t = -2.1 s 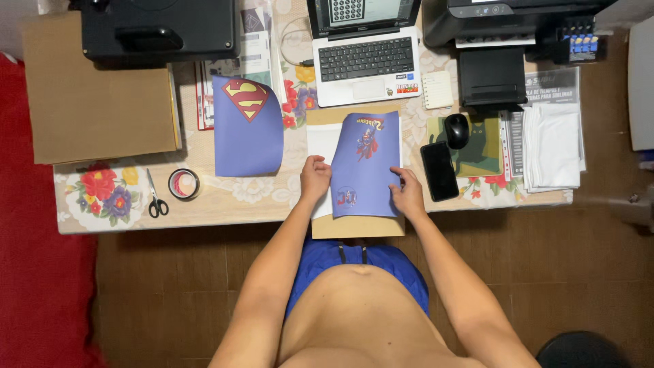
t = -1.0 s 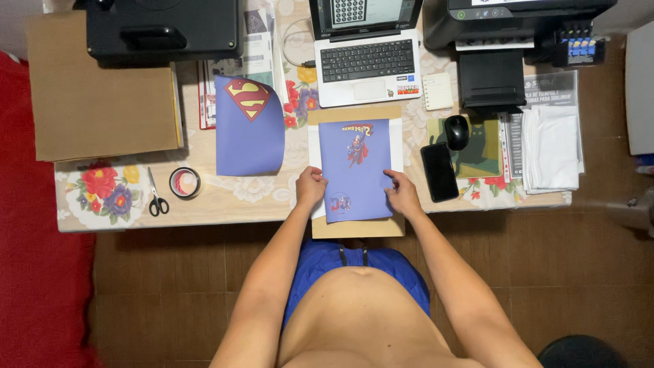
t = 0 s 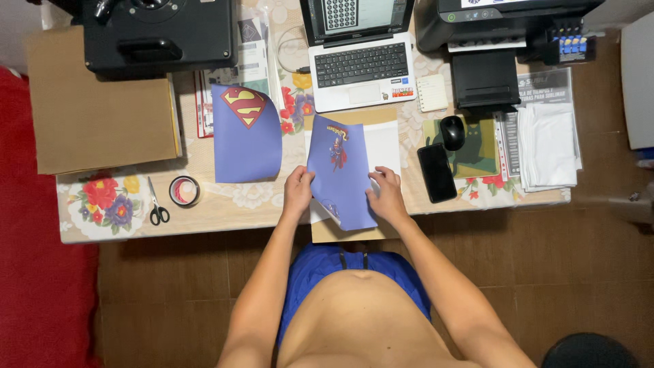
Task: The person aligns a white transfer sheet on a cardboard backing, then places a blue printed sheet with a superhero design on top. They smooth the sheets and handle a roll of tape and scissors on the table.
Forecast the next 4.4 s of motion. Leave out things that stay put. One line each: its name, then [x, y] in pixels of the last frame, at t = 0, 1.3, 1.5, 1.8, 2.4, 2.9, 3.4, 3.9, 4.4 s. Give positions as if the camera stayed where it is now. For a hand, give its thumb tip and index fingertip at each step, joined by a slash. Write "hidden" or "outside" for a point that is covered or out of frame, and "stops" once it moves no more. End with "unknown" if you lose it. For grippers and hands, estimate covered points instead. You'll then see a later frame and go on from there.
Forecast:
blue Superman figure print sheet with white back: [341, 173] [340, 155] [336, 164] [320, 185] [320, 176] [350, 158] [353, 169] stops
left hand: [311, 172]/[314, 176] [287, 168]/[305, 160] [313, 177]/[319, 167] [313, 172]/[321, 161] [313, 158]/[326, 139] [341, 176]/[319, 159] [335, 177]/[320, 172] stops
right hand: [368, 192]/[369, 176] [364, 205]/[356, 198] [369, 211]/[361, 204] [363, 233]/[360, 221] [379, 207]/[389, 211] [370, 198]/[382, 178] [379, 181]/[388, 176] [379, 183]/[386, 165] [348, 173]/[349, 145]

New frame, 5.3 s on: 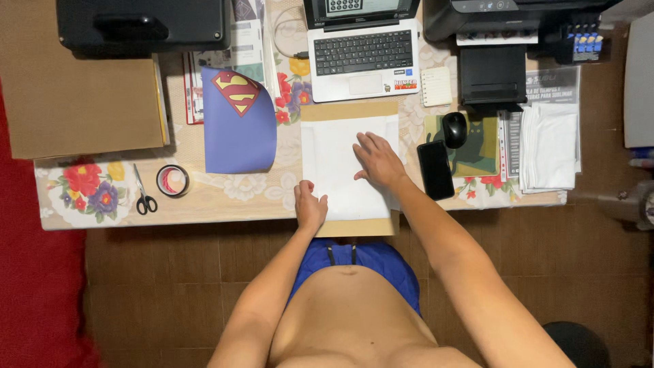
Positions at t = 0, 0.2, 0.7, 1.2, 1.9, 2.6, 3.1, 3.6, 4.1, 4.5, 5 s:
left hand: [325, 198]/[311, 187] [344, 212]/[339, 194] [356, 221]/[363, 211] [340, 220]/[346, 207] [333, 222]/[316, 198] [333, 223]/[332, 208] [334, 226]/[330, 211] [344, 228]/[349, 195] [346, 228]/[345, 196] [349, 222]/[345, 201] [354, 220]/[352, 214]
right hand: [353, 179]/[354, 146] [354, 178]/[359, 168] [374, 197]/[368, 185] [373, 226]/[367, 193] [359, 225]/[362, 194] [376, 195]/[383, 185] [397, 200]/[402, 190] [379, 217]/[388, 208] [375, 211]/[389, 205] [380, 204]/[386, 195] [385, 203]/[388, 193]

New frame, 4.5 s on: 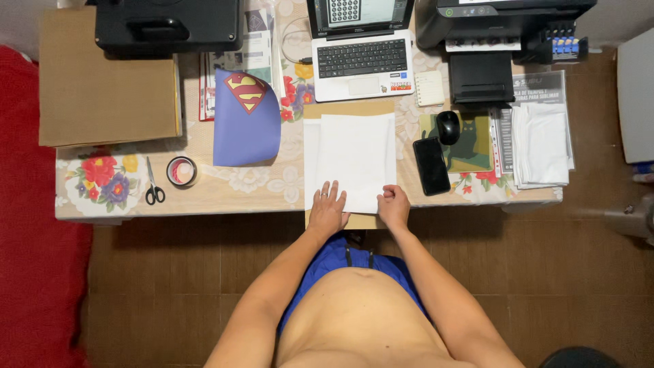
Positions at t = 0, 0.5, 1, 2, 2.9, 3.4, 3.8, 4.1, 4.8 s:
left hand: [349, 213]/[344, 193] [354, 213]/[352, 207] [351, 212]/[351, 205] [353, 193]/[349, 187] [350, 205]/[346, 202] [349, 203]/[344, 204] [341, 214]/[347, 199] [343, 214]/[348, 200] [351, 216]/[348, 199]
right hand: [379, 198]/[384, 189] [384, 196]/[386, 187] [382, 195]/[381, 187] [377, 189]/[380, 193] [374, 204]/[375, 200] [380, 213]/[376, 201] [379, 212]/[377, 205] [374, 215]/[370, 206] [371, 215]/[368, 203]

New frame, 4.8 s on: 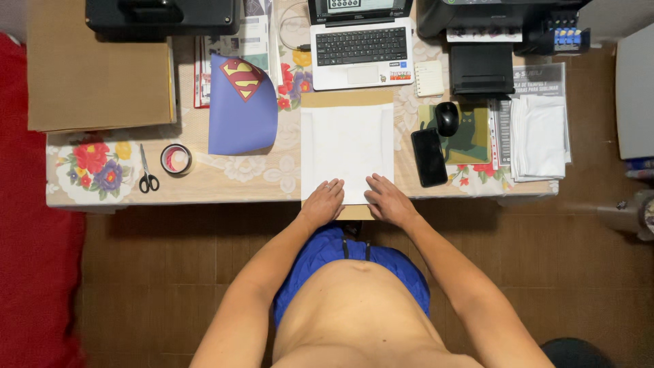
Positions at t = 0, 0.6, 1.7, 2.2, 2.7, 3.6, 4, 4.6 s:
left hand: [346, 206]/[344, 190] [340, 138]/[334, 122] [343, 115]/[340, 112] [342, 115]/[339, 110] [343, 115]/[338, 109] [331, 113]/[334, 116] [330, 113]/[332, 115] [336, 113]/[332, 109]
right hand: [367, 206]/[364, 194] [368, 207]/[365, 195] [369, 202]/[366, 191] [363, 204]/[366, 191] [355, 116]/[357, 104] [354, 107]/[356, 113] [354, 107]/[354, 114] [351, 102]/[354, 100]

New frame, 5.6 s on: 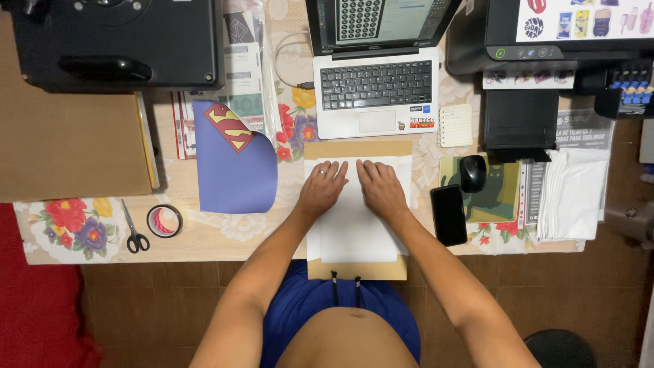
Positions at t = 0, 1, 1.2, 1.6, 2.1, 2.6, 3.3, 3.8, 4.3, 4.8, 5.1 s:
left hand: [347, 179]/[346, 163] [364, 228]/[367, 219] [362, 278]/[365, 250] [361, 267]/[362, 243] [369, 260]/[375, 242] [376, 264]/[375, 245] [366, 252]/[365, 244] [365, 242]/[362, 239] [363, 249]/[360, 245] [353, 262]/[363, 248] [350, 262]/[359, 248]
right hand: [362, 178]/[358, 165] [375, 259]/[372, 240] [377, 267]/[371, 241] [383, 265]/[374, 247] [386, 266]/[408, 245] [386, 266]/[384, 260] [381, 252]/[381, 251] [383, 248]/[382, 247] [385, 258]/[384, 255] [381, 264]/[381, 257] [379, 264]/[377, 256]

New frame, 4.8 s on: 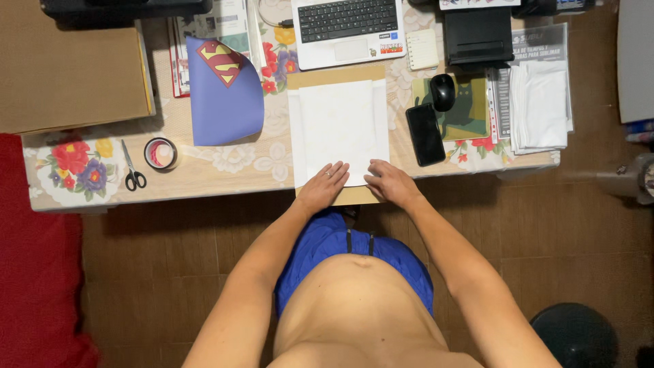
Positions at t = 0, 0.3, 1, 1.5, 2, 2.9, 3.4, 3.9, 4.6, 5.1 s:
left hand: [340, 186]/[350, 173] [338, 188]/[346, 173] [331, 190]/[338, 171] [331, 189]/[339, 171] [331, 189]/[338, 170] [345, 148]/[340, 127] [345, 128]/[335, 91] [344, 126]/[334, 89] [345, 129]/[335, 96] [344, 130]/[334, 89]
right hand: [367, 186]/[368, 182] [365, 186]/[363, 178] [363, 185]/[361, 177] [362, 185]/[361, 177] [362, 185]/[360, 175] [354, 152]/[357, 153] [348, 97]/[347, 86] [343, 95]/[339, 86] [339, 94]/[336, 93] [340, 88]/[339, 78]

